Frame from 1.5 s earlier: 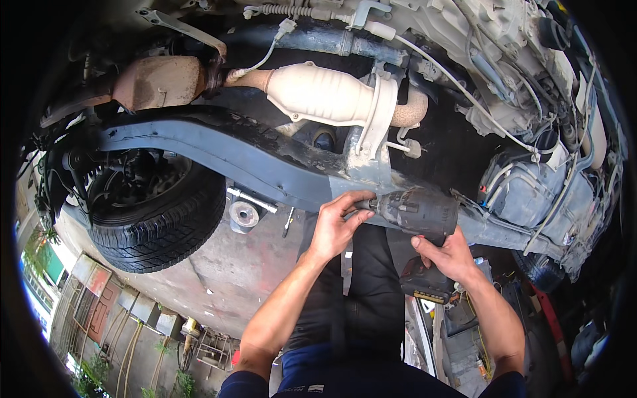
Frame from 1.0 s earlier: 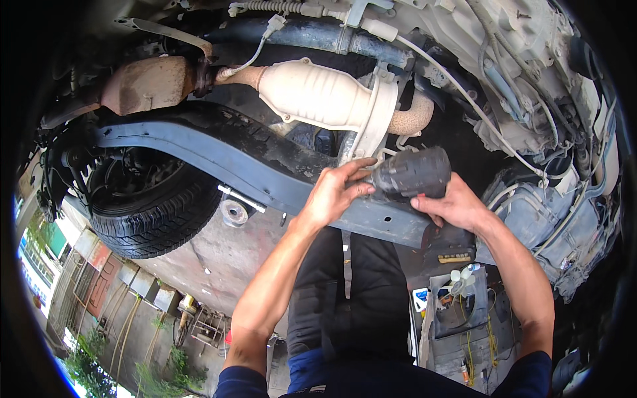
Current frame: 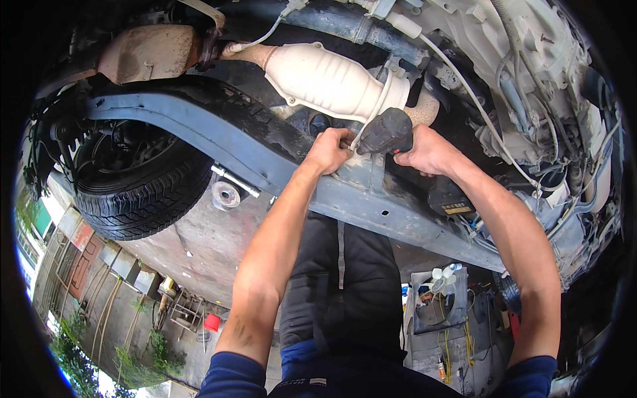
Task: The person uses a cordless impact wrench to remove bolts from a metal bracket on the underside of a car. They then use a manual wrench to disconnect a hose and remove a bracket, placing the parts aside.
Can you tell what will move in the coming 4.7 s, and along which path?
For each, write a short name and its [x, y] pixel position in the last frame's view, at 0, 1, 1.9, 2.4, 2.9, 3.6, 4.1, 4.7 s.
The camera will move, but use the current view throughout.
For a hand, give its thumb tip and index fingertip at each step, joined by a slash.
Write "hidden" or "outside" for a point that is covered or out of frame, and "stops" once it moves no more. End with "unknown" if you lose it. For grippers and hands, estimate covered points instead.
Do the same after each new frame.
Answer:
black cordless impact wrench: [392, 135] [398, 134] [440, 163] [455, 173] [376, 220] [367, 211] [372, 213] [380, 222]
steel socket extension bar: [235, 180] [235, 180] [235, 180] [235, 180] [235, 180] [245, 179] [247, 206] [315, 225]
wide steel socket: [254, 191] [254, 191] [254, 191] [254, 191] [254, 191] [261, 189] [274, 206] [321, 255]
left hand: [350, 155]/[352, 139] [349, 148]/[360, 140] [392, 136]/[398, 120] [399, 160]/[411, 132] [231, 158]/[223, 167] [228, 151]/[221, 158] [237, 193]/[240, 190] [301, 184]/[327, 190]
right hand: [401, 159]/[409, 160] [402, 165]/[408, 163] [432, 181]/[433, 170] [444, 198]/[445, 176] [391, 240]/[389, 208] [385, 231]/[383, 200] [392, 231]/[389, 199] [393, 242]/[401, 213]

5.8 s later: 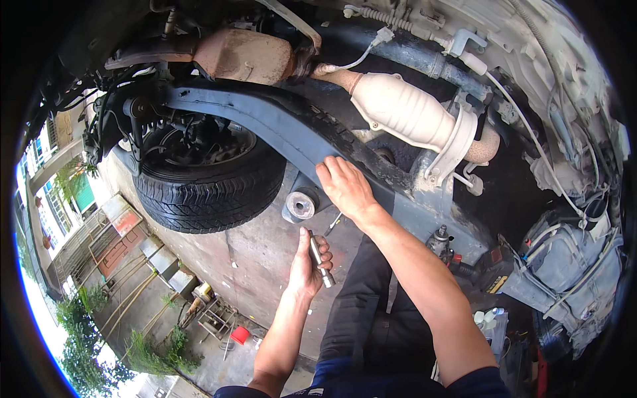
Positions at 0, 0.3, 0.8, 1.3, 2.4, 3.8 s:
black cordless impact wrench: [444, 251] [444, 251] [444, 251] [434, 255] [438, 307] [534, 242]
steel socket extension bar: [320, 261] [343, 264] [384, 269] [389, 237] [422, 252] [479, 215]
wide steel socket: [336, 193] [324, 174] stops
left hand: [299, 228]/[320, 242] [323, 225]/[342, 237] [384, 232]/[388, 256] [362, 202]/[372, 217] [415, 208]/[417, 232] [474, 204]/[458, 208]
right hand: [327, 180]/[323, 170] [268, 278]/[265, 237] [392, 368]/[381, 358] [447, 274]/[454, 247] [455, 302]/[456, 286] [516, 269]/[521, 248]

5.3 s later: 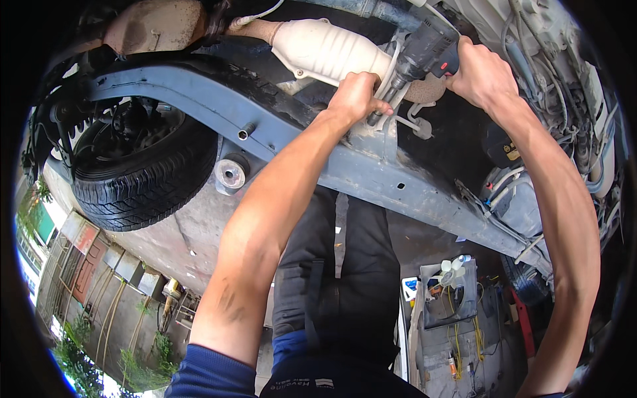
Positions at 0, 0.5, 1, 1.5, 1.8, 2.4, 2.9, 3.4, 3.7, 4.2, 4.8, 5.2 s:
black cordless impact wrench: [430, 54] [430, 50] [432, 47] [434, 48] [437, 49] [438, 47] [440, 47] [439, 47] [441, 46] [438, 53] [448, 75] [425, 63]
steel socket extension bar: [386, 99] [388, 99] [391, 97] [393, 93] [397, 93] [399, 92] [398, 90] [399, 91] [399, 90] [390, 98] [394, 104] [386, 96]
left hand: [389, 110]/[374, 91] [389, 113]/[376, 97] [392, 113]/[376, 97] [390, 112]/[380, 96] [392, 111]/[379, 96] [393, 111]/[381, 94] [390, 109]/[381, 92] [390, 110]/[379, 91] [389, 111]/[379, 92] [366, 133]/[367, 117] [369, 133]/[365, 121] [370, 133]/[365, 125]
right hand: [454, 75]/[467, 52] [458, 71]/[467, 52] [458, 69]/[469, 54] [458, 71]/[469, 53] [462, 72]/[473, 55] [461, 70]/[474, 54] [461, 68]/[473, 52] [461, 69]/[473, 55] [463, 67]/[474, 53] [456, 77]/[466, 55] [461, 98]/[474, 73] [456, 84]/[463, 56]

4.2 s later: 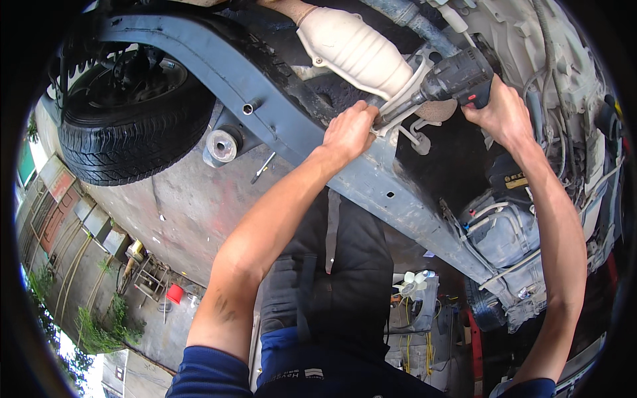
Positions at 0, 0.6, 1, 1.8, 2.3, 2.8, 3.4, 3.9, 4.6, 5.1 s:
black cordless impact wrench: [461, 80] [464, 102] [446, 86] [511, 201] [510, 219] [482, 156] [468, 105] [470, 98] [461, 106] [459, 105]
steel socket extension bar: [402, 108] [406, 116] [401, 106] [456, 138] [484, 145] [466, 103] [441, 76] [439, 72] [434, 70] [433, 67]
small steel socket: [380, 122] [383, 124] [382, 120] [429, 104] [474, 102] hidden hidden hidden hidden hidden
left hand: [369, 136]/[373, 120] [370, 136]/[369, 123] [371, 136]/[368, 127] [421, 82]/[424, 91] [454, 64]/[458, 79] [457, 78]/[464, 96] [437, 70]/[456, 79] [441, 66]/[451, 79] [435, 72]/[453, 85] [440, 69]/[453, 83]
right hand: [471, 107]/[486, 89] [471, 127]/[489, 107] [470, 113]/[484, 89] [484, 203]/[489, 205] [486, 211]/[490, 212] [467, 174]/[472, 165] [468, 131]/[471, 126] [483, 117]/[480, 102] [439, 120]/[442, 114] [435, 112]/[441, 113]

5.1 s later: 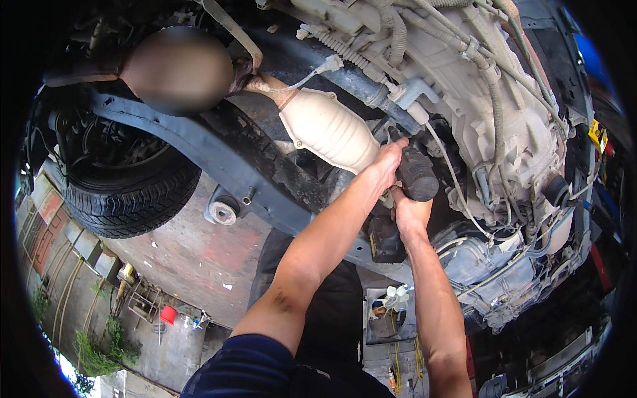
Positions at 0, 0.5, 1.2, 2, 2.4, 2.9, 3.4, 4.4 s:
black cordless impact wrench: [417, 176] [419, 175] [419, 177] [419, 177] [420, 175] [417, 175] [424, 183] [433, 191]
steel socket extension bar: [398, 139] [398, 139] [398, 138] [398, 139] [398, 138] [397, 137] [400, 142] [408, 151]
right hand: [396, 184]/[401, 184] [396, 187]/[398, 187] [397, 187]/[398, 188] [396, 186]/[398, 188] [396, 187]/[399, 187] [398, 188]/[399, 188] [400, 193]/[404, 193] [411, 204]/[413, 201]

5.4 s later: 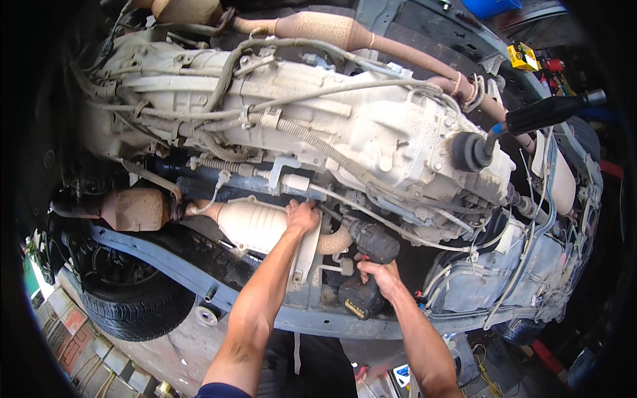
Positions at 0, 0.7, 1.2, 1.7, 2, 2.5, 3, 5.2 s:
black cordless impact wrench: [373, 244] [404, 353] [404, 361] [480, 329] [491, 310] [487, 300] [486, 313] [480, 304]
steel socket extension bar: [336, 216] [338, 337] [355, 348] [481, 294] [493, 278] [489, 269] [490, 286] [477, 272]
small steel socket: [322, 207] [299, 330] [323, 340] [479, 276] [493, 259] [488, 253] [490, 271] [474, 255]
curved beige metal bracket: [309, 247] [309, 247] [309, 247] [309, 247] [287, 237] [312, 232] [303, 333] hidden
left hand: [315, 211]/[315, 203] [281, 333]/[281, 325] [323, 350]/[334, 346] [289, 259]/[297, 274] [295, 234]/[262, 234] [307, 245]/[291, 243] [303, 347]/[299, 346] [397, 338]/[397, 334]
right hand: [359, 265]/[358, 258] [391, 376]/[379, 367] [398, 380]/[386, 373] [474, 337]/[466, 332] [486, 313]/[481, 308] [484, 302]/[480, 302] [463, 323]/[475, 312] [471, 305]/[470, 306]

